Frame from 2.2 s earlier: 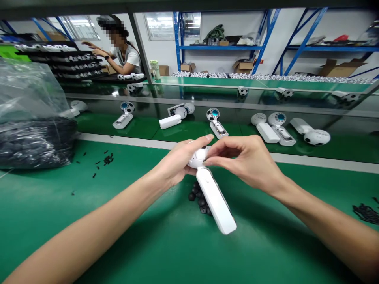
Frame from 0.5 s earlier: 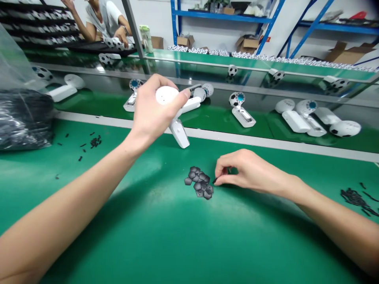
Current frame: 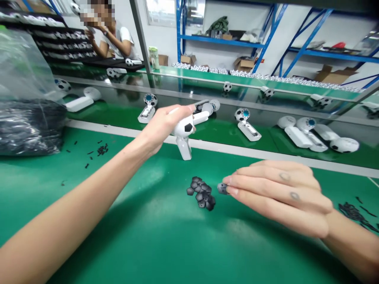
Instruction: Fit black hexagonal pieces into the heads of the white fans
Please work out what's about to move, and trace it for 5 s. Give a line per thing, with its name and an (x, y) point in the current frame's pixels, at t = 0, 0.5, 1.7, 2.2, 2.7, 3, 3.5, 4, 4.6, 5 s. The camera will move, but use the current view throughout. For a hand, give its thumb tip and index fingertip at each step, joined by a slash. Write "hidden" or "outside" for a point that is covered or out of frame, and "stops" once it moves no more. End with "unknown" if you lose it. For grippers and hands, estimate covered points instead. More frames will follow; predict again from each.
white handheld fan with soccer-ball head: (184, 136) (192, 143) (199, 158) (201, 161) (199, 155) (199, 142) (184, 135) (181, 137) (183, 136) (188, 125)
black hexagonal piece: (223, 189) (210, 148) hidden hidden (211, 159) (202, 155) hidden hidden hidden hidden
black hexagonal piece: hidden hidden hidden hidden hidden hidden (209, 188) (207, 183) (212, 159) (214, 148)
left hand: (196, 107)/(193, 120) (197, 127)/(202, 139) (213, 158)/(213, 161) (218, 161)/(216, 163) (212, 150)/(214, 156) (209, 119)/(205, 141) (189, 101)/(185, 125) (190, 102)/(188, 124) (194, 107)/(174, 135) (200, 118)/(195, 124)
right hand: (235, 190)/(226, 202) (203, 154)/(213, 153) (205, 179)/(217, 163) (209, 185)/(219, 166) (199, 169)/(216, 161) (199, 169)/(209, 166) (207, 186)/(209, 186) (224, 192)/(206, 196) (221, 164)/(215, 171) (216, 152)/(213, 152)

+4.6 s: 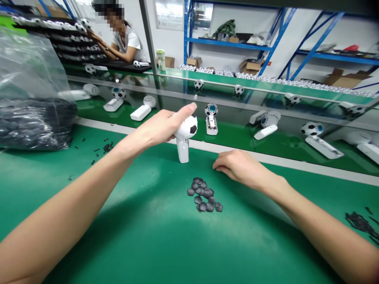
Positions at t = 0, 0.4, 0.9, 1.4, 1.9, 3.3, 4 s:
white handheld fan with soccer-ball head: (185, 136) (192, 124) (217, 124) (217, 124) (213, 122) (207, 99) (230, 111)
black hexagonal piece: (214, 161) (216, 149) (229, 142) (225, 146) hidden hidden hidden
left hand: (198, 108)/(177, 135) (202, 119)/(198, 125) (230, 156)/(224, 134) (228, 153)/(223, 139) (226, 147)/(218, 140) (219, 138)/(205, 114) (219, 131)/(208, 125)
right hand: (222, 166)/(216, 173) (218, 153)/(214, 153) (224, 149)/(230, 140) (221, 157)/(235, 145) (226, 151)/(225, 137) (216, 141)/(221, 144) (205, 146)/(219, 154)

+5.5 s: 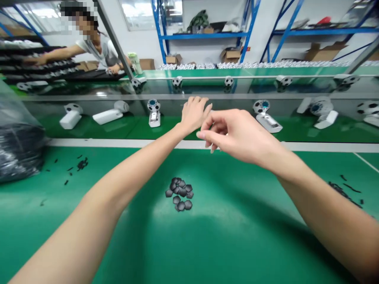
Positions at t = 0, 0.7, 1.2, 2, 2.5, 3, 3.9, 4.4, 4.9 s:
white handheld fan with soccer-ball head: hidden (163, 112) (162, 132) (166, 134) (177, 137) (183, 139) (184, 136) (178, 138) (175, 136)
black hexagonal piece: hidden (185, 185) hidden hidden (192, 138) (194, 137) (190, 138) hidden hidden
left hand: (210, 112)/(210, 106) (174, 96)/(171, 106) (158, 102)/(167, 116) (171, 114)/(165, 110) (186, 113)/(187, 118) (193, 120)/(194, 118) (207, 141)/(194, 119) (198, 136)/(188, 123) (196, 131)/(183, 116)
right hand: (199, 136)/(204, 141) (188, 185)/(190, 186) unknown

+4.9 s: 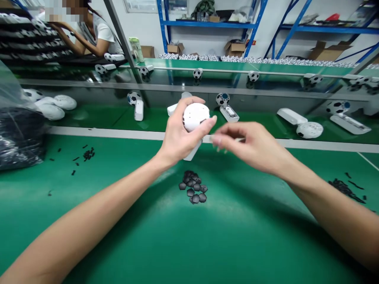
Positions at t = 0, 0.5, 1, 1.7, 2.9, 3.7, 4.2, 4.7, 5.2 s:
white handheld fan with soccer-ball head: (194, 126) (176, 122) (187, 138) (207, 171) (171, 114) (175, 124) (178, 125) (179, 126) (182, 128)
black hexagonal piece: hidden (201, 185) (204, 153) (209, 145) hidden hidden hidden hidden hidden
black hexagonal piece: hidden hidden hidden hidden (202, 198) (198, 190) (204, 173) (208, 156) (213, 140)
left hand: (220, 122)/(203, 106) (186, 93)/(175, 96) (187, 98)/(182, 103) (220, 123)/(210, 135) (182, 78)/(169, 89) (172, 82)/(181, 102) (178, 92)/(181, 111) (182, 94)/(182, 113) (186, 103)/(192, 121)
right hand: (208, 146)/(209, 146) (215, 186)/(215, 194) (206, 157)/(204, 163) (203, 149)/(215, 150) (202, 186)/(207, 180) (216, 188)/(207, 198) unknown

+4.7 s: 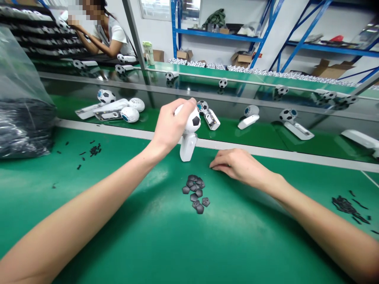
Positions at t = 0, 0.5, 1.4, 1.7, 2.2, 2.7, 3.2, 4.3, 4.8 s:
white handheld fan with soccer-ball head: (189, 130) (195, 133) (206, 152) (207, 160) (210, 159) (208, 159) (210, 164) (184, 127) (189, 131)
black hexagonal piece: (219, 162) (224, 147) (227, 159) (227, 161) (228, 164) hidden hidden hidden hidden
black hexagonal piece: hidden hidden hidden hidden hidden hidden hidden (206, 203) (202, 190)
left hand: (196, 100)/(193, 118) (202, 110)/(203, 127) (224, 154)/(222, 158) (233, 165)/(224, 169) (232, 149)/(234, 167) (228, 163)/(232, 166) (232, 166)/(233, 173) (182, 94)/(181, 106) (197, 101)/(191, 133)
right hand: (216, 166)/(210, 170) (218, 153)/(224, 151) (217, 175)/(229, 166) (221, 186)/(239, 166) (216, 187)/(239, 163) (216, 189)/(235, 167) (219, 193)/(244, 169) (219, 201)/(217, 210) (216, 196)/(212, 207)

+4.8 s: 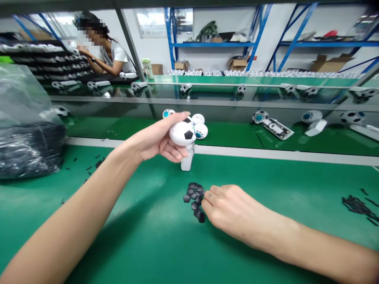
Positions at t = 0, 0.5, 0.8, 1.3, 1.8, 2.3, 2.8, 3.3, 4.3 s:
white handheld fan with soccer-ball head: (185, 140) (193, 125) (200, 124) (206, 112) (202, 116) (192, 119) (187, 121) (185, 113) (210, 125)
black hexagonal piece: (203, 197) (219, 168) (224, 160) (220, 149) (216, 151) (203, 143) (194, 137) hidden hidden
left hand: (189, 112)/(187, 142) (201, 120)/(199, 113) (207, 119)/(210, 120) (215, 134)/(227, 133) (232, 154)/(219, 141) (211, 132)/(205, 126) (197, 116)/(191, 107) (201, 128)/(193, 118) (215, 149)/(209, 141)
right hand: (217, 202)/(215, 215) (234, 170)/(226, 185) (232, 161)/(227, 171) (214, 151)/(225, 155) (219, 153)/(217, 158) (209, 178)/(204, 179) (205, 194)/(206, 193) (212, 188)/(211, 197) (206, 160)/(219, 164)

